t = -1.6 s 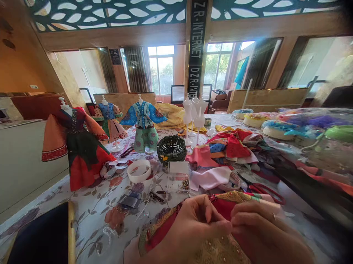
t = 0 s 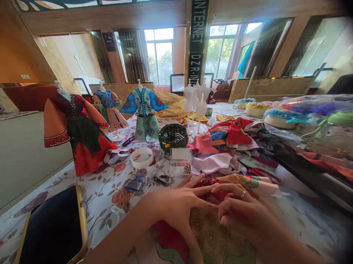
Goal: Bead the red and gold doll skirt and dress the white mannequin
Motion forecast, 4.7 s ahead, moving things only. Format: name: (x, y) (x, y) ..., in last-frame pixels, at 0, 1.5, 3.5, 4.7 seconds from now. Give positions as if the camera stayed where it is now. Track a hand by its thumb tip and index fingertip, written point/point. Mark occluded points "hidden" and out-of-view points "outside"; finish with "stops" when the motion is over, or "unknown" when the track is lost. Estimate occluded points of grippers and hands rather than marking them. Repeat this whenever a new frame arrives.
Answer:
left hand: outside/(232, 217) (198, 262)/(221, 196) (205, 257)/(222, 205) (202, 258)/(223, 202)
right hand: (216, 216)/(219, 223) (209, 252)/(206, 256) (209, 246)/(208, 256) (213, 242)/(210, 255)

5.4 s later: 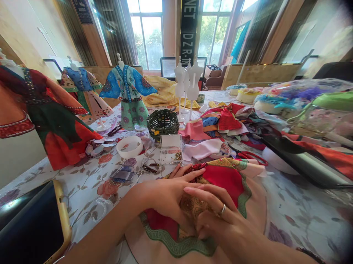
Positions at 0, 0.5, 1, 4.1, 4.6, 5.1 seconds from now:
white tape roll: (130, 147) (130, 147) (130, 147) (125, 139) (125, 138) (110, 104)
left hand: (189, 239)/(213, 187) (188, 238)/(213, 185) (187, 234)/(213, 187) (146, 142)/(145, 151) (134, 144)/(138, 151) (126, 113)/(128, 117)

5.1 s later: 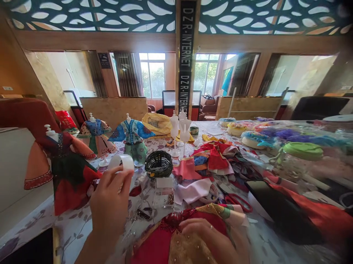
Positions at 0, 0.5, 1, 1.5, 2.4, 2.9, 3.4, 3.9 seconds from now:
white tape roll: (121, 165) (198, 187) (200, 193) (196, 182) (198, 185) (198, 186) (195, 185) (195, 186)
left hand: (132, 174)/(133, 173) (201, 193)/(206, 199) (202, 176)/(202, 181) (206, 195)/(204, 182) (214, 200)/(205, 175) (210, 198)/(201, 176) (213, 203)/(203, 180) (215, 204)/(203, 183)
right hand: (188, 243)/(185, 231) (206, 202)/(201, 194) (209, 199)/(203, 199) (207, 197)/(202, 191) (209, 196)/(209, 189) (210, 196)/(208, 190) (214, 200)/(211, 197) (217, 201)/(212, 195)

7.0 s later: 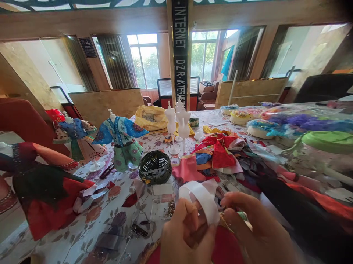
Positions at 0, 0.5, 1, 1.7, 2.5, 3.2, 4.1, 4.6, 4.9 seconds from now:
white tape roll: (199, 204) (199, 204) (199, 202) (195, 205) (195, 201) (197, 207) (174, 200) (107, 185) hidden
right hand: (227, 207)/(225, 201) (228, 217)/(224, 218) (223, 210)/(223, 221) (222, 219)/(221, 219) (217, 211)/(223, 195) (215, 218)/(224, 210) (219, 203)/(218, 194) (217, 203)/(215, 195) (215, 204)/(213, 194)

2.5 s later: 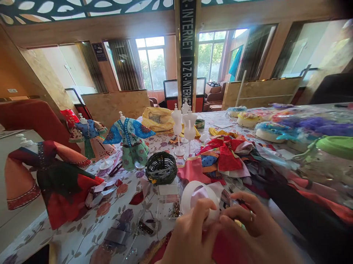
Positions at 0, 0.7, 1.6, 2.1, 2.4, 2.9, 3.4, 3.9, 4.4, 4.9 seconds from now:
white tape roll: (200, 202) (203, 209) (181, 200) (118, 182) hidden hidden hidden (127, 191) stops
clear plastic box of gold beads: (169, 205) (169, 205) (169, 205) (169, 205) (169, 205) (169, 205) (169, 205) (168, 207) (176, 209) (200, 210)
left hand: (214, 223)/(215, 214) (211, 228)/(209, 221) (191, 211)/(180, 197) (129, 183)/(120, 180) (122, 191)/(122, 191) (124, 195)/(131, 193) (145, 195)/(144, 197) (165, 185)/(167, 189) (167, 190)/(167, 196) (178, 198)/(180, 206)
right hand: (222, 214)/(229, 199) (221, 221)/(229, 214) (224, 206)/(223, 197) (223, 206)/(220, 198) (220, 207)/(219, 197) (219, 213)/(222, 199) (220, 215)/(219, 202) (216, 218)/(214, 210) (214, 216)/(210, 207) unknown

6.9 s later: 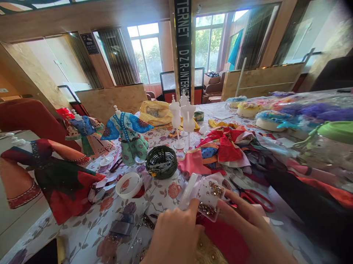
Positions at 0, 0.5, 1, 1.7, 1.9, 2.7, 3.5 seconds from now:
clear plastic box of gold beads: (206, 197) (206, 197) (206, 198) (204, 199) (202, 200) (192, 190) (180, 196)
left hand: (196, 227)/(196, 206) (196, 227)/(196, 207) (196, 227)/(195, 210) (196, 211)/(200, 218) (197, 213)/(202, 218) (189, 200)/(192, 202) (175, 203)/(171, 197)
right hand: (219, 199)/(214, 190) (219, 199)/(214, 191) (219, 198)/(216, 191) (223, 199)/(217, 194) (222, 202)/(216, 200) (199, 188)/(196, 193) (210, 187)/(205, 184)

